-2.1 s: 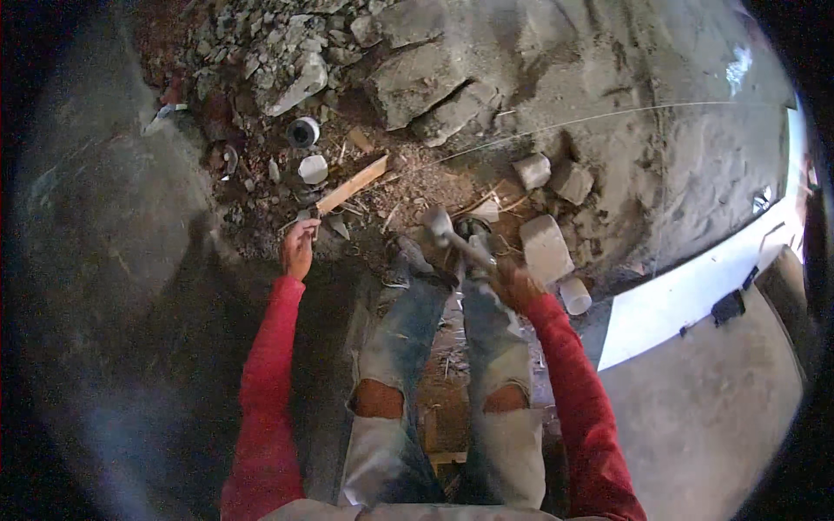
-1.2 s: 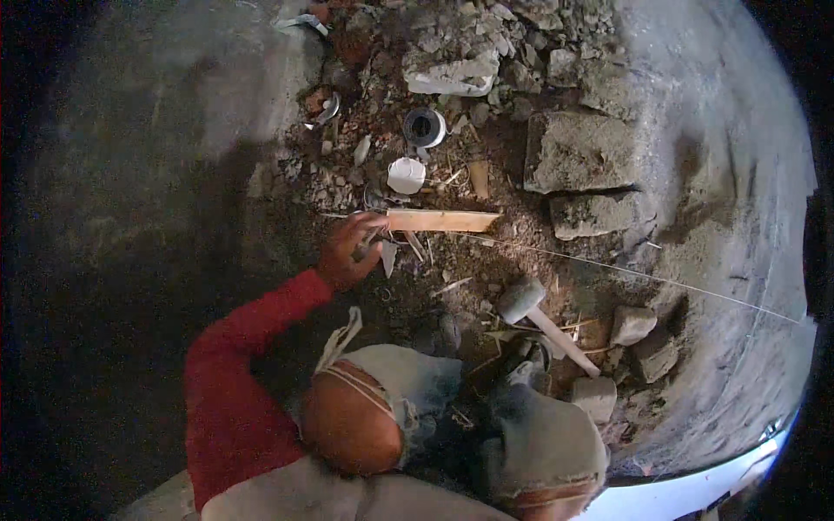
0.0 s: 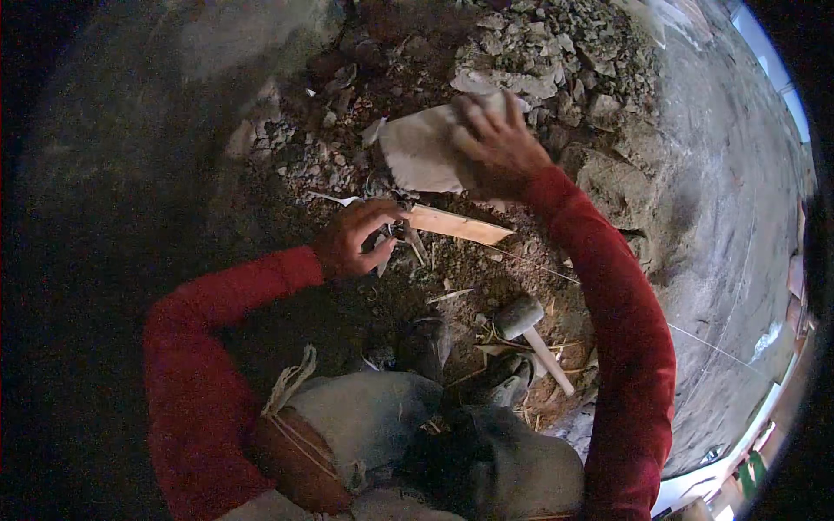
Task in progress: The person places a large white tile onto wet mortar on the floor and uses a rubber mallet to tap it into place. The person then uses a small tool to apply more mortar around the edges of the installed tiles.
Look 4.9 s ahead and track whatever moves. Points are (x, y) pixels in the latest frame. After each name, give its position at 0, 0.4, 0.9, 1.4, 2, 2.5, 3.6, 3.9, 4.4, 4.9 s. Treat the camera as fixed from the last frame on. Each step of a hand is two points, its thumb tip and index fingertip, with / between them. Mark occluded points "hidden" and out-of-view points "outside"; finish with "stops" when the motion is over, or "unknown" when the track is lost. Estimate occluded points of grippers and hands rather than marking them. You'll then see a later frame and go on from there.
pale rectangular stone block: (433, 148) (404, 165) (409, 148) (389, 137) (395, 146) (386, 138) (398, 151) (397, 155) (398, 156) (405, 162)
small metal hand tool: (374, 240) (371, 241) (361, 222) (351, 205) (353, 206) (344, 201) (354, 203) (357, 207) (355, 204) (364, 206)
left hand: (388, 242)/(399, 218) (385, 245)/(396, 221) (369, 225)/(377, 203) (359, 210)/(368, 190) (371, 206)/(373, 189) (361, 195)/(364, 188) (371, 203)/(373, 193) (371, 205)/(373, 198) (371, 205)/(375, 197) (380, 207)/(383, 199)
right hand: (467, 159)/(452, 126) (440, 194)/(413, 149) (441, 189)/(418, 133) (396, 141)/(382, 116) (414, 151)/(399, 116) (416, 170)/(394, 109) (435, 185)/(406, 123) (425, 162)/(408, 124) (428, 165)/(410, 122) (427, 165)/(417, 113)

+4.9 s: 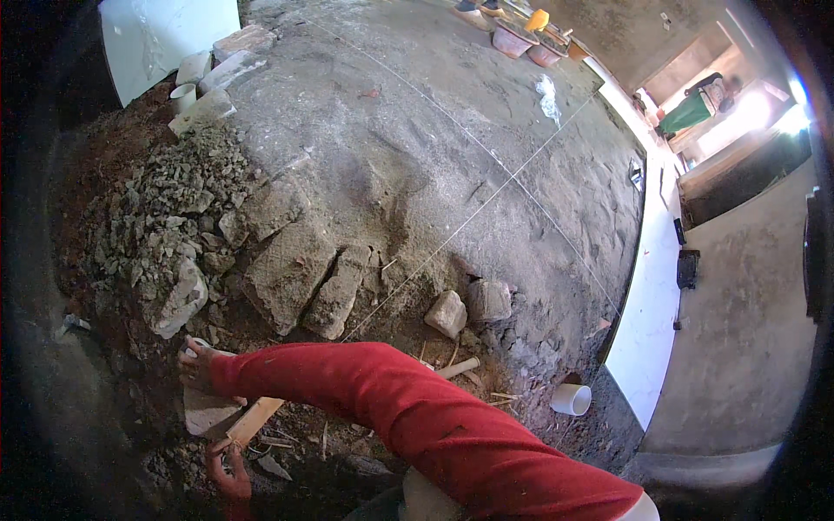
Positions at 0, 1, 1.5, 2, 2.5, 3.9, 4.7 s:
left hand: (231, 452)/(226, 446) (235, 453)/(229, 446) (220, 461)/(210, 454) (236, 471)/(223, 461) (482, 437)/(462, 427) (623, 54)/(615, 68) (600, 73)/(592, 79)
right hand: (220, 393)/(176, 377) (209, 388)/(185, 378) (217, 364)/(202, 336) (441, 517)/(419, 481) (549, 461)/(547, 427) (759, 253)/(758, 270) (692, 160)/(690, 169)

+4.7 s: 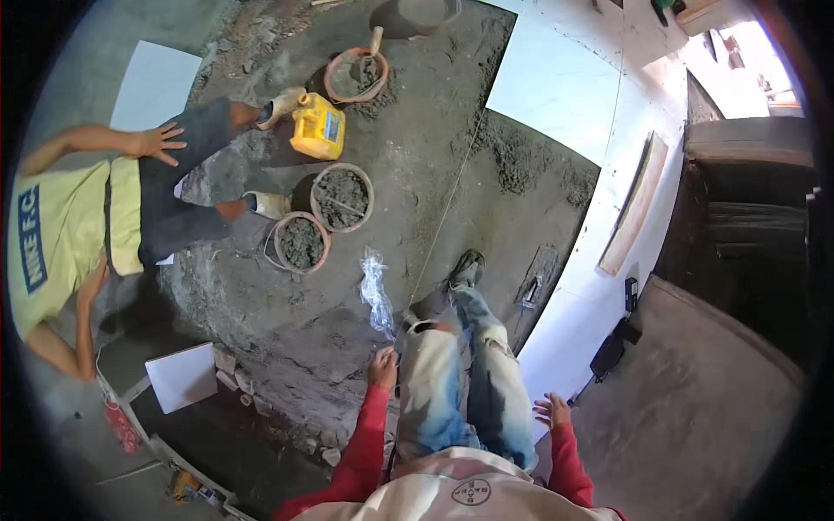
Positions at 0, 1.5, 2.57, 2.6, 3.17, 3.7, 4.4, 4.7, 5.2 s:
large white marble-pattern tile: (556, 89) (556, 89) (556, 89) (556, 89) (556, 89) (556, 89) (556, 89) (570, 99) (568, 98)
left hand: (391, 351)/(390, 348) (479, 110)/(473, 119) (471, 102)/(467, 112) (471, 102)/(467, 111) (476, 103)/(473, 116) (478, 102)/(474, 112) (493, 108)/(491, 111) (477, 100)/(470, 103) (474, 96)/(466, 100)
right hand: (552, 393)/(545, 395) (568, 143)/(565, 145) (556, 156)/(553, 158) (557, 156)/(554, 159) (558, 158)/(555, 160) (558, 160)/(555, 161) (579, 164)/(575, 164) (599, 168)/(596, 166) (597, 164)/(593, 165)

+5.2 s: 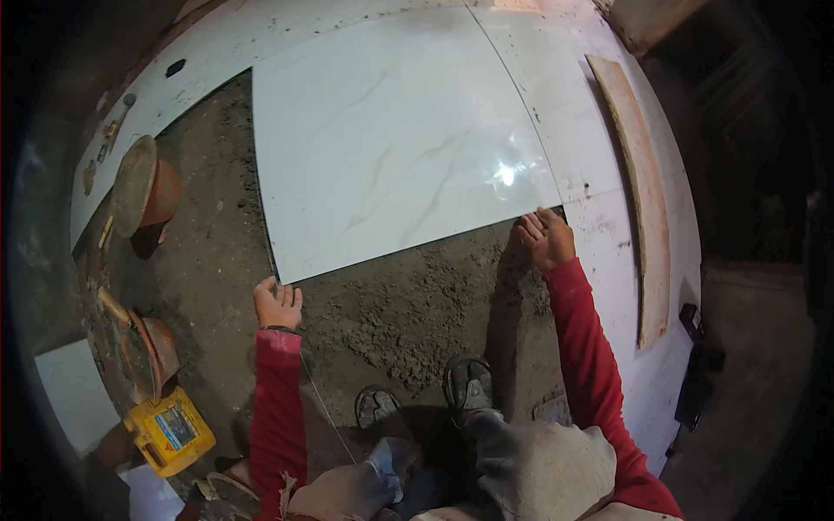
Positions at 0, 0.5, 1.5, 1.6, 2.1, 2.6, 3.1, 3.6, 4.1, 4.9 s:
large white marble-pattern tile: (395, 143) (396, 146) (378, 140) (367, 139) (366, 167) (317, 94) (521, 27) (480, 20) (439, 17) (437, 16)
flat rectangular steel trowel: (553, 409) (553, 409) (553, 409) (553, 409) (553, 409) (553, 409) (485, 239) (371, 190) (372, 223) (362, 265)
small metal hand tool: hidden hidden hidden hidden (348, 189) (295, 122) hidden hidden hidden hidden
left hand: (265, 276)/(271, 278) (261, 276)/(265, 278) (265, 279)/(268, 280) (254, 276)/(258, 277) (347, 210)/(368, 175) (313, 132)/(327, 96) (285, 81)/(288, 54) unknown
right hand: (541, 208)/(534, 208) (543, 207)/(536, 208) (521, 209)/(514, 214) (522, 197)/(516, 204) (570, 155)/(558, 167) (547, 455)/(562, 448) (500, 278)/(507, 256) (359, 216)/(373, 207) (376, 246)/(388, 234) (358, 278)/(370, 263)

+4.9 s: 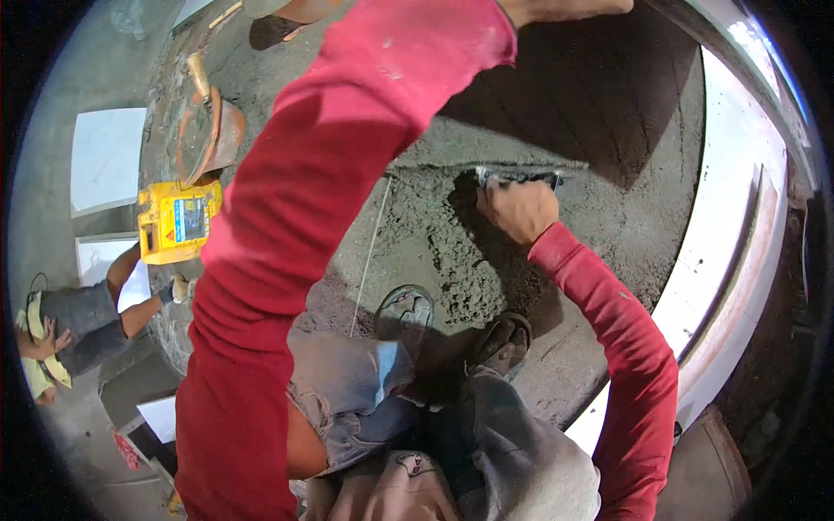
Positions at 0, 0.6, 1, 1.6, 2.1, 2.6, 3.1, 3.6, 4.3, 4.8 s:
large white marble-pattern tile: (736, 55) (772, 113) (776, 113) (781, 125) (771, 111) (761, 94) (756, 99) (759, 131) (687, 104) (606, 88)
flat rectangular steel trowel: (502, 172) (578, 157) (602, 159) (583, 192) (564, 180) (567, 159) (559, 172) (621, 196) (648, 219) (584, 203)
left hand: outside outside outside outside (643, 1)/outside (635, 9)/outside (634, 17)/(647, 9) (628, 43)/(645, 34) (612, 81)/(627, 75) (551, 130)/(579, 125)
right hand: (488, 180)/(507, 175) (555, 179)/(572, 182) (574, 178)/(589, 183) (571, 202)/(587, 205) (551, 193)/(568, 201) (543, 179)/(559, 185) (536, 193)/(552, 197) (581, 195)/(594, 196) (612, 224)/(626, 219) (551, 208)/(566, 208)

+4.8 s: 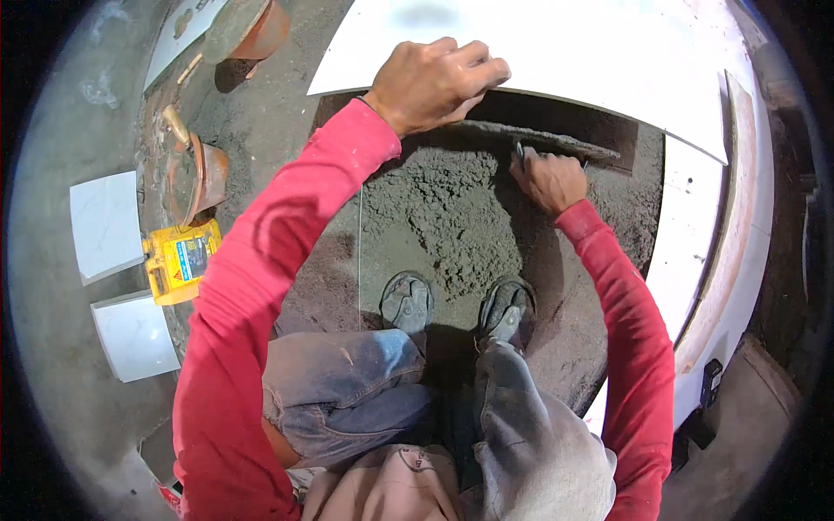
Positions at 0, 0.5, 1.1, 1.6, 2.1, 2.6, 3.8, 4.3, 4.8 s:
large white marble-pattern tile: (547, 46) (517, 61) (526, 54) stops
flat rectangular steel trowel: (528, 141) (559, 239) (554, 379) (516, 319) hidden hidden hidden hidden hidden
left hand: (476, 86)/(497, 71) (474, 129)/(489, 117) (478, 71)/(485, 55) (465, 107)/(450, 70) (469, 110)/(453, 71) (469, 112)/(460, 72) (456, 55)/(421, 21) (438, 54)/(420, 26) (417, 103)/(402, 78)
right hand: (515, 166)/(531, 163) (545, 264)/(558, 267) (555, 405)/(564, 410) outside (505, 43)/(539, 12) (528, 44)/(570, 23) outside (451, 20)/outside (564, 143)/(579, 130)

